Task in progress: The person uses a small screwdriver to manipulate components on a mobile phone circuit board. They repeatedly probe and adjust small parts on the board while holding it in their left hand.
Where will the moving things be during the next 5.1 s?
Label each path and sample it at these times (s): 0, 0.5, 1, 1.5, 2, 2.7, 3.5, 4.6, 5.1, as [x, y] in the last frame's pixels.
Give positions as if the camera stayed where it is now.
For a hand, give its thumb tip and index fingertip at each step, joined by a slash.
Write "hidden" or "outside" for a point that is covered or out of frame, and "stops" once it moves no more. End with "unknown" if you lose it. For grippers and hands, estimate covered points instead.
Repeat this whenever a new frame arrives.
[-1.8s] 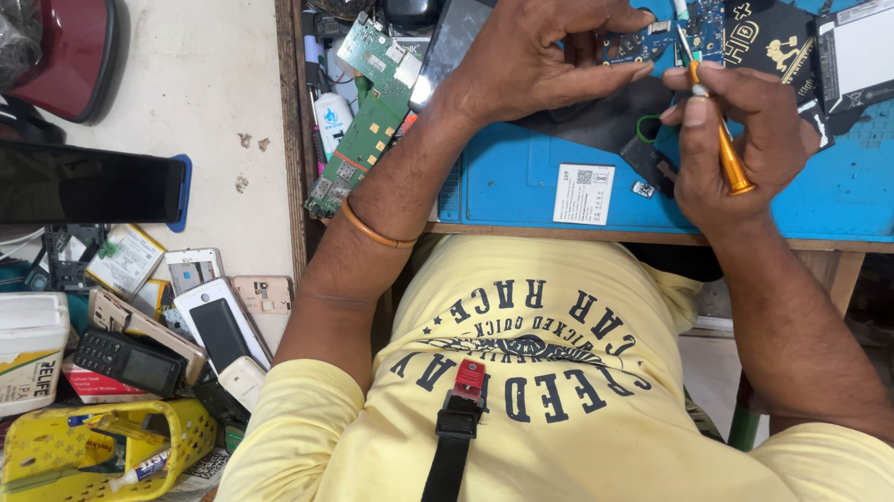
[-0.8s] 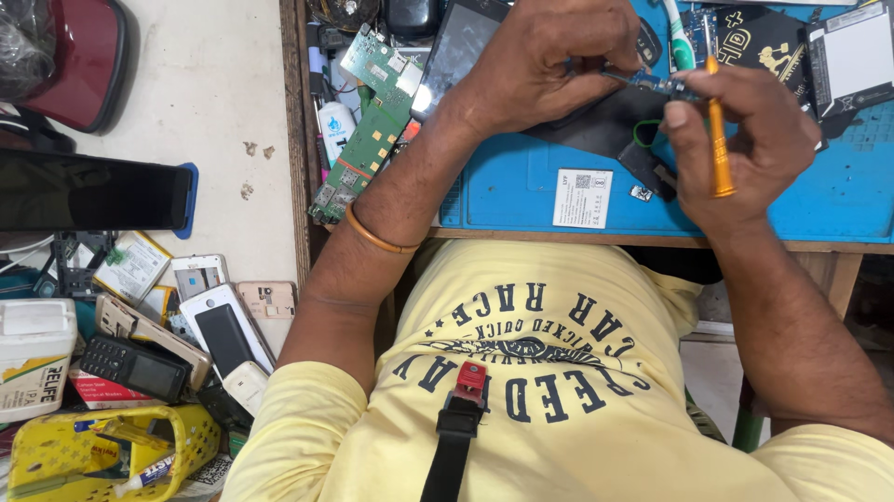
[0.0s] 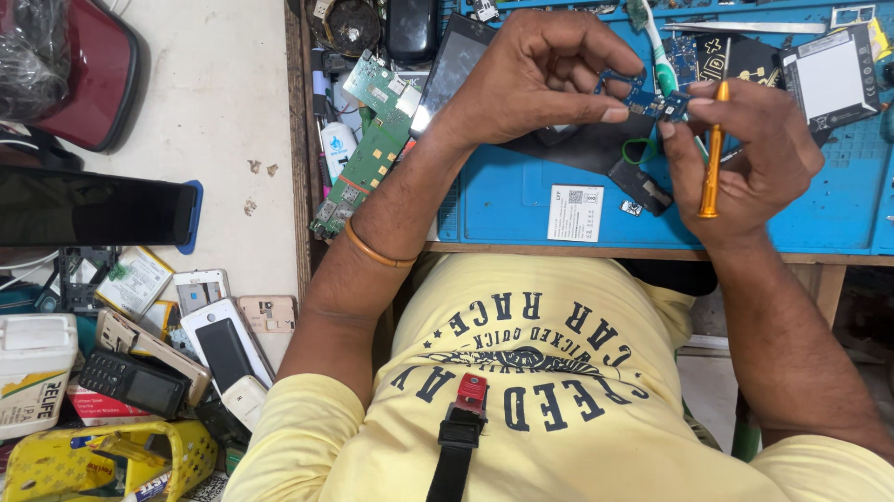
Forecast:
small blue circuit board: [645, 99] [645, 100] [644, 103] [645, 105] [644, 105] [641, 105] [652, 101] [649, 97] [647, 69]
left hand: [614, 115]/[629, 74] [614, 108]/[628, 66] [611, 113]/[630, 68] [610, 116]/[633, 64] [611, 124]/[634, 76] [613, 123]/[634, 79] [611, 112]/[625, 73] [612, 107]/[625, 59] [619, 78]/[638, 32]
right hand: [666, 125]/[695, 112] [652, 129]/[692, 92] [643, 140]/[685, 106] [645, 144]/[690, 108] [650, 143]/[688, 100] [650, 138]/[687, 100] [663, 134]/[703, 91] [653, 127]/[697, 90] [685, 133]/[709, 89]

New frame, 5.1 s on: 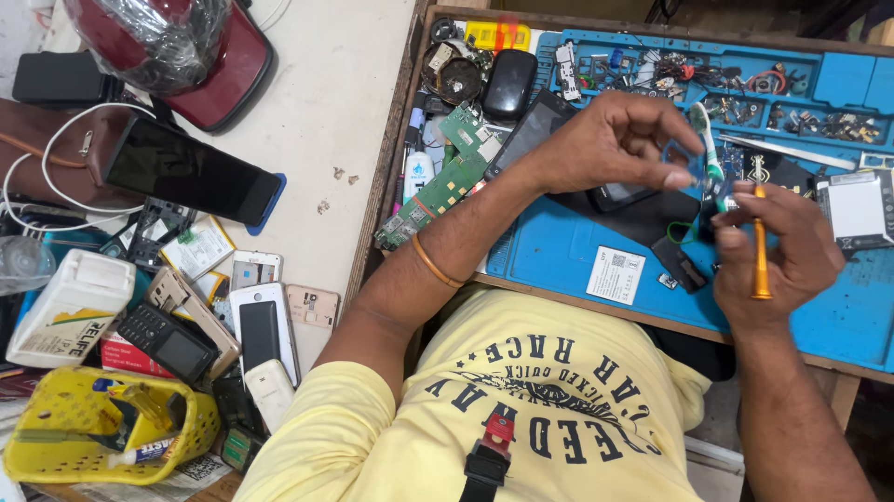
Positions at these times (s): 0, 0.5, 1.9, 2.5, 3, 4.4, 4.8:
small orange screwdriver: [760, 231] [590, 408] [810, 208] [756, 215] [763, 219] [774, 223] [777, 222]
small blue circuit board: [701, 177] [692, 126] [686, 164] [702, 182] [705, 182] [712, 177] [714, 177]
left hand: [678, 179]/[696, 150] [671, 136]/[665, 114] [669, 173]/[687, 139] [674, 185]/[697, 153] [676, 185]/[695, 159] [676, 182]/[692, 177] [674, 183]/[694, 176]
right hand: [728, 229]/[748, 202] outside/[532, 416] [788, 186]/[773, 168] [700, 203]/[728, 181] [703, 204]/[732, 185] [741, 198]/[744, 209] [745, 195]/[744, 206]

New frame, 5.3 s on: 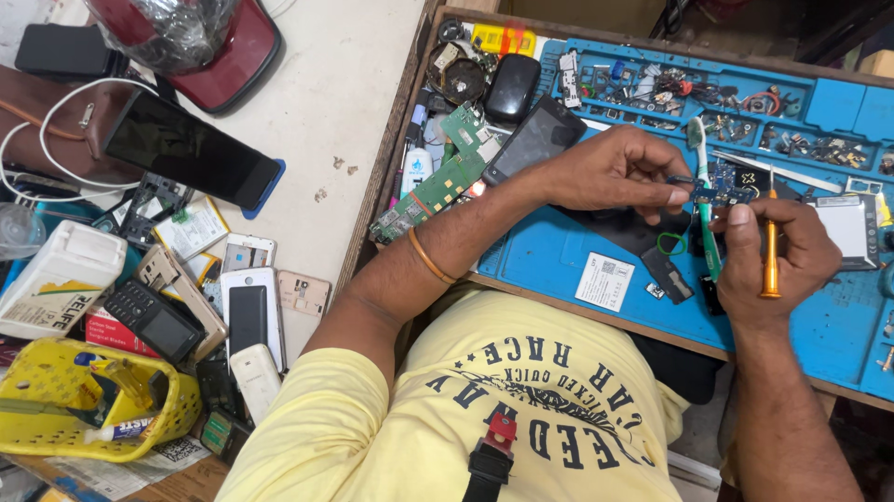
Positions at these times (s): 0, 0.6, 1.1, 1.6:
left hand: [677, 200]/[689, 199] [681, 201]/[687, 204] [684, 182]/[673, 197] [684, 173]/[668, 191]
right hand: [741, 212]/[740, 223] [743, 206]/[742, 218] [730, 213]/[731, 226] [706, 218]/[736, 201]

